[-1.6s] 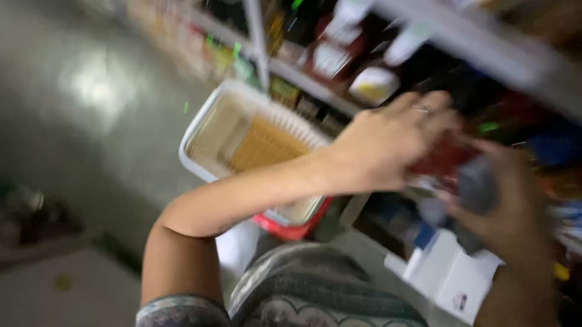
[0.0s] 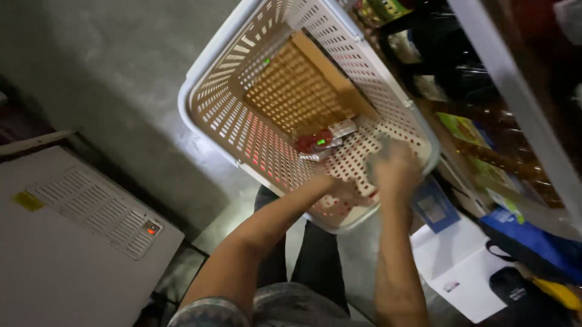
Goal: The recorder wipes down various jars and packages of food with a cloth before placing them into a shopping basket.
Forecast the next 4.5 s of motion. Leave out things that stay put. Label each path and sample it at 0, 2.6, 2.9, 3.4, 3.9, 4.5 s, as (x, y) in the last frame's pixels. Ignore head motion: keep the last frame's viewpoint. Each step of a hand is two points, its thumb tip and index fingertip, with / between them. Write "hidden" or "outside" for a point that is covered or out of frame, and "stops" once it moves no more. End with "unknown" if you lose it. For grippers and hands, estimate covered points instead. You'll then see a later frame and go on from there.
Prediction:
gray cloth: (378, 159) outside (355, 182) hidden hidden hidden
left hand: (369, 182)/(356, 162) (536, 257)/outside (333, 170)/(358, 152) (312, 164)/(310, 136) (315, 169)/(316, 162) unknown
right hand: (374, 153)/(392, 147) (490, 270)/(578, 239) (356, 201)/(369, 171) (325, 157)/(324, 141) (327, 181)/(330, 167) unknown

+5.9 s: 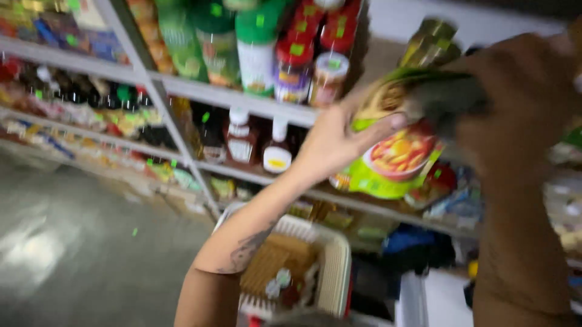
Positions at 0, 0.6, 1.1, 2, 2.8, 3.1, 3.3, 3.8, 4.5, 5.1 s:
gray cloth: (446, 104) (323, 185) (291, 188) (318, 213) (318, 232) (322, 201) (298, 233) (383, 197) (316, 184) (383, 182)
green tteokbokki sauce pouches: (393, 141) (319, 229) (295, 230) (293, 202) (284, 204) (311, 221) (292, 189) (343, 201) (314, 156) (314, 178)
left hand: (393, 124)/(384, 97) (302, 211)/(309, 228) (279, 197)/(295, 213) (272, 181)/(280, 186) (305, 215)/(314, 174) (310, 188)/(315, 171) (318, 203)/(302, 178) (322, 187)/(339, 203) (299, 174)/(314, 163) (303, 173)/(309, 175)
right hand: (469, 93)/(452, 73) (321, 188)/(326, 164) (291, 200)/(297, 178) (304, 207)/(307, 209) (323, 223)/(319, 197) (313, 196)/(320, 173) (304, 253)/(303, 211) (385, 185)/(387, 179) (310, 207)/(327, 179) (374, 183)/(382, 168)

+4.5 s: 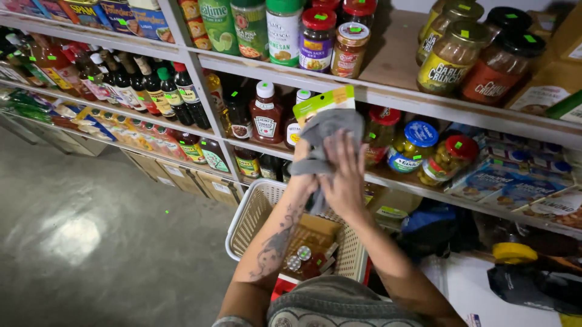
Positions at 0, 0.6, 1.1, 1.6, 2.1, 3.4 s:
gray cloth: (327, 141) (393, 143) (405, 164) (469, 17) (459, 27) (457, 7)
green tteokbokki sauce pouches: (326, 114) (326, 136) (369, 150) (420, 6) (407, 31) (412, 7)
left hand: (311, 128)/(326, 121) (315, 128)/(321, 132) (374, 138)/(375, 130) outside outside outside
right hand: (322, 164)/(337, 134) (384, 144)/(393, 130) (397, 141)/(411, 114) outside outside outside

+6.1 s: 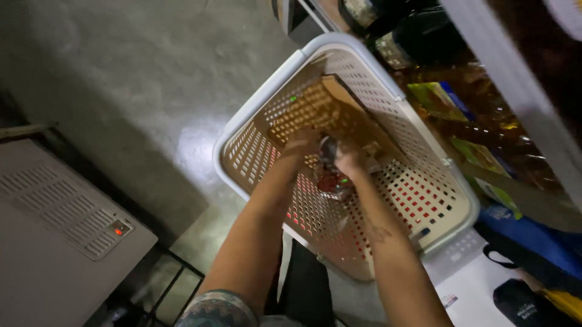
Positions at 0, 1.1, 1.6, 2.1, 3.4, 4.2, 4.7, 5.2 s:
gray cloth: (329, 151) outside outside outside outside outside outside outside
small yellow-label jar with white lid: hidden hidden outside hidden (537, 162) (470, 142) (451, 120) (480, 166)
small yellow-label jar with white lid and green sticker: hidden hidden outside hidden outside (545, 150) (516, 137) (543, 158)
left hand: (318, 145)/(315, 144) outside/(550, 95) outside outside outside/(564, 105) (539, 68)/(507, 97) (479, 30)/(497, 81) (526, 67)/(532, 133)
right hand: (336, 156)/(337, 139) (570, 147)/outside (542, 247)/outside outside outside outside outside outside

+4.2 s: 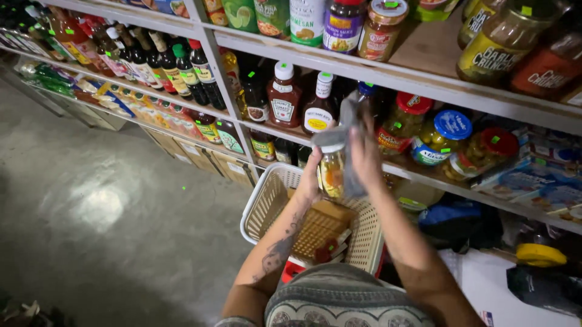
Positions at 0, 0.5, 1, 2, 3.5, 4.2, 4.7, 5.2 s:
gray cloth: (347, 141) (376, 119) (349, 170) (383, 184) (316, 165) (393, 126) hidden hidden
small yellow-label jar with white lid: (331, 171) (317, 169) (329, 175) (326, 163) (302, 147) (319, 150) (360, 131) outside
small yellow-label jar with white lid and green sticker: (341, 158) (340, 159) (346, 160) (358, 161) (335, 131) (340, 127) (405, 132) (489, 12)
left hand: (314, 144)/(334, 150) (291, 147)/(325, 149) (306, 147)/(335, 156) (343, 163)/(332, 143) (309, 134)/(312, 139) (288, 129)/(317, 129) (374, 139)/(365, 99) (447, 30)/outside
right hand: (355, 131)/(353, 112) (393, 102)/(410, 85) (350, 131)/(343, 113) (369, 167)/(383, 143) (319, 168)/(326, 132) (376, 134)/(397, 123) (385, 168)/(428, 86) (457, 41)/outside

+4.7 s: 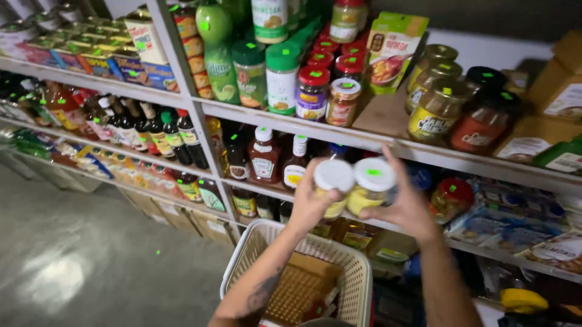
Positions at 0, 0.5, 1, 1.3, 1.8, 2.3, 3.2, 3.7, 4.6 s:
gray cloth: hidden hidden hidden (389, 133) (392, 128) (389, 131) (391, 130) (393, 129) (421, 147)
small yellow-label jar with white lid: (332, 188) (386, 84) (375, 103) (371, 98) (371, 90) (374, 89) (377, 86) (377, 88) hidden
small yellow-label jar with white lid and green sticker: (371, 186) (422, 91) (400, 106) (400, 104) (398, 95) (401, 94) (403, 92) (404, 92) hidden
left hand: (344, 194)/(334, 159) (391, 106)/(394, 54) (380, 111)/(382, 75) (386, 133)/(377, 119) (385, 124)/(368, 110) (384, 126)/(371, 107) (383, 123)/(375, 98) (383, 125)/(374, 103) (392, 168)/(393, 134)
right hand: (358, 219)/(384, 148) (402, 112)/(438, 71) (393, 121)/(421, 89) (388, 140)/(402, 124) (388, 135)/(394, 115) (389, 134)/(396, 106) (391, 132)/(403, 104) (391, 136)/(400, 108) (407, 148)/(421, 135)

